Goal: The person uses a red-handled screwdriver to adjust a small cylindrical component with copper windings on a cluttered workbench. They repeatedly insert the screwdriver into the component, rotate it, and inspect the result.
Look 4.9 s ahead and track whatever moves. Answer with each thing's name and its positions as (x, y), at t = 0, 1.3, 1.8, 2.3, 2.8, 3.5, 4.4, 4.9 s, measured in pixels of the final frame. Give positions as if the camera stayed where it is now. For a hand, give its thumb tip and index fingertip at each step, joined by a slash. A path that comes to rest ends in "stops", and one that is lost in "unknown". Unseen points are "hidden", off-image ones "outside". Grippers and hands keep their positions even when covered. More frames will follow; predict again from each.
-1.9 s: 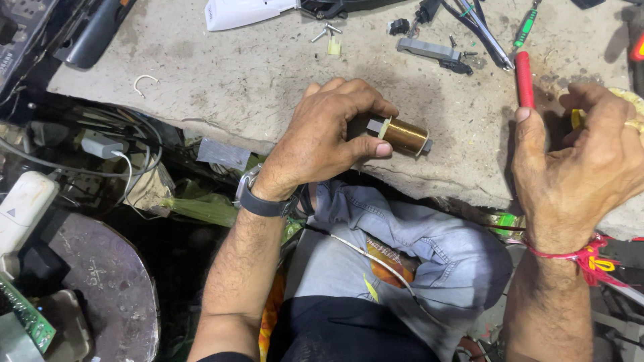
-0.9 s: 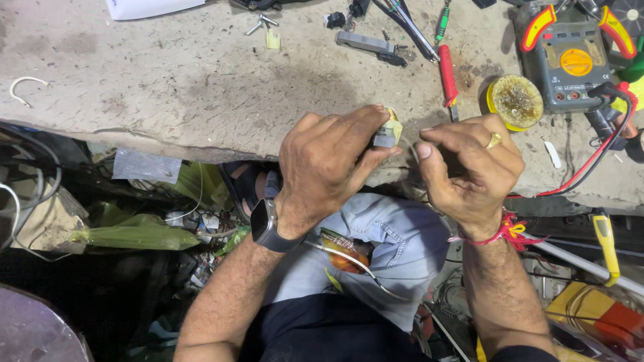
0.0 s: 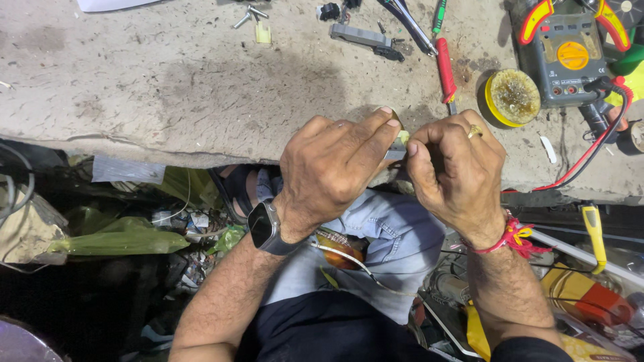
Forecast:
copper wire coil on bobbin: (397, 137) (398, 137) (400, 138) (402, 139) (403, 139) (409, 146) (405, 146) (404, 142)
left hand: (395, 163)/(394, 121) (393, 161)/(390, 123) (392, 162)/(393, 124) (395, 162)/(396, 125) (395, 155)/(397, 127) (389, 157)/(404, 133) (386, 145)/(401, 126) (396, 162)/(403, 123)
right hand: (414, 141)/(426, 145) (409, 143)/(418, 137) (411, 146)/(437, 140) (414, 153)/(473, 146) (415, 151)/(473, 149) (417, 155)/(473, 159) (438, 152)/(499, 137) (416, 150)/(459, 144)

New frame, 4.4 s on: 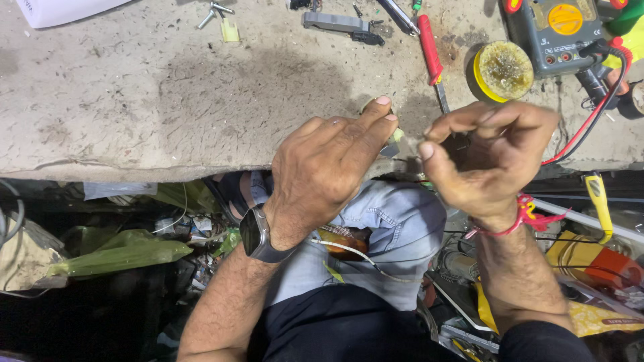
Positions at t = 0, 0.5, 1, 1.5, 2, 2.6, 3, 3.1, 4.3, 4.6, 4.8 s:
copper wire coil on bobbin: (394, 137) (394, 133) (396, 133) (395, 132) (394, 132) (392, 128) (394, 128) (390, 128) (365, 111) (368, 114) (364, 119)
left hand: (375, 137)/(389, 116) (387, 154)/(390, 113) (385, 155)/(391, 115) (385, 151)/(392, 113) (382, 147)/(393, 115) (382, 148)/(391, 108) (379, 147)/(389, 110) (378, 148)/(389, 109) (360, 135)/(351, 92) (358, 145)/(353, 104) (353, 147)/(349, 108)
right hand: (431, 137)/(494, 116) (407, 138)/(452, 128) (402, 138)/(453, 153) (403, 135)/(443, 157) (401, 135)/(450, 149) (404, 135)/(452, 140) (402, 133)/(451, 141) (407, 128)/(460, 117) (584, 85)/(584, 73) (498, 153)/(515, 147) (543, 99)/(554, 111)

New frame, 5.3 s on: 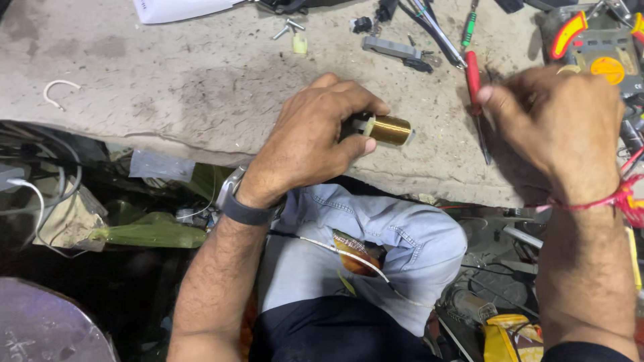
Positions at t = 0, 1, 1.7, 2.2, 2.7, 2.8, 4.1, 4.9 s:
copper wire coil on bobbin: (388, 130) (374, 140) (372, 137) (374, 138) (374, 135) (374, 135) (379, 133) (380, 133)
red-handled blade tool (screwdriver): (476, 102) (534, 39) (487, 92) (477, 97) (476, 117) (474, 124) (464, 153) (464, 153)
left hand: (376, 146)/(383, 112) (341, 132)/(389, 72) (337, 124)/(387, 71) (346, 129)/(381, 46) (351, 128)/(376, 46) (348, 125)/(379, 48) (363, 128)/(375, 46) (360, 125)/(374, 54)
right hand: (485, 100)/(509, 94) (501, 101)/(514, 61) (422, 101)/(438, 89) (414, 106)/(424, 97) (410, 115)/(435, 110) (406, 119)/(432, 116) (403, 124)/(429, 134) (405, 123)/(426, 131)

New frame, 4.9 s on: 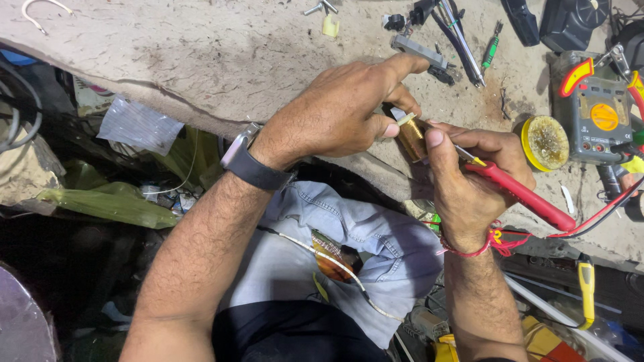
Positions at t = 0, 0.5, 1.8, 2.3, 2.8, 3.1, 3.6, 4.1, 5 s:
red-handled blade tool (screwdriver): (491, 171) (496, 167) (497, 165) (481, 166) (491, 157) (494, 158) (496, 154) (491, 158) (515, 170)
left hand: (392, 127)/(426, 59) (397, 129)/(425, 59) (388, 118)/(423, 52) (390, 123)/(421, 50) (395, 124)/(419, 50) (396, 123)/(417, 49) (397, 123)/(417, 45) (397, 123)/(413, 46) (395, 134)/(423, 55)
right hand: (440, 132)/(458, 144) (439, 134)/(455, 134) (462, 131)/(460, 128) (443, 136)/(449, 128) (446, 131)/(449, 123) (446, 130)/(444, 125) (445, 126)/(441, 126) (441, 129)/(441, 125) (474, 138)/(486, 125)

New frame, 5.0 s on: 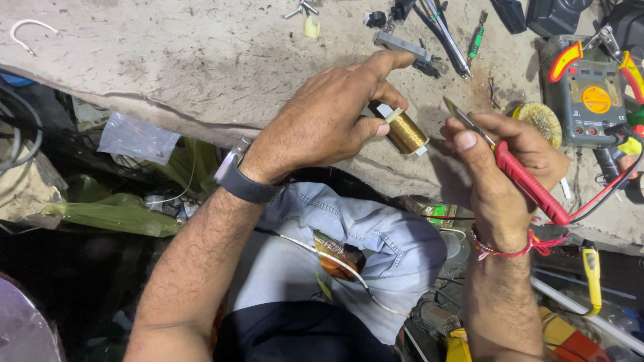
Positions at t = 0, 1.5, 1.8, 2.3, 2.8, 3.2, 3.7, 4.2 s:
copper wire coil on bobbin: (404, 131) (389, 136) (390, 135) (393, 136) (395, 135) (396, 133) (394, 132) (400, 135)
red-handled blade tool (screwdriver): (507, 161) (460, 185) (459, 183) (459, 180) (461, 175) (460, 173) (453, 171) (487, 159)
left hand: (386, 130)/(409, 50) (382, 149)/(388, 72) (384, 149)/(388, 71) (385, 150)/(391, 84) (385, 147)/(392, 84) (388, 148)/(391, 76) (388, 145)/(387, 71) (387, 150)/(396, 69)
right hand: (465, 130)/(477, 116) (418, 158)/(431, 153) (418, 157)/(431, 152) (420, 154)/(430, 145) (420, 150)/(430, 142) (418, 148)/(429, 138) (412, 146)/(424, 138) (449, 141)/(461, 126)

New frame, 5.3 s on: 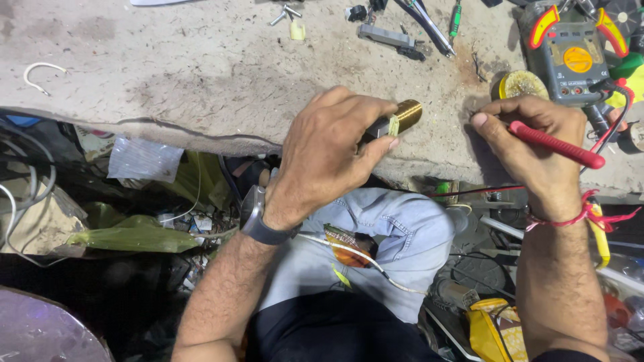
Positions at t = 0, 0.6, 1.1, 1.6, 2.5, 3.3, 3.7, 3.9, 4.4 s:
red-handled blade tool (screwdriver): (528, 134) (504, 118) (522, 84) (463, 91) stops
left hand: (399, 143)/(395, 108) (395, 142)/(393, 93) (393, 141)/(395, 93) (400, 148)/(407, 103) (404, 145)/(410, 101) (400, 145)/(411, 105) (397, 144)/(409, 104) stops
right hand: (486, 126)/(489, 118) (457, 103)/(466, 96) (472, 98)/(506, 68) (436, 117)/(465, 88) (416, 133)/(464, 129) (414, 136)/(461, 136) (412, 133)/(460, 135) (413, 132)/(459, 136) (431, 128)/(484, 133)

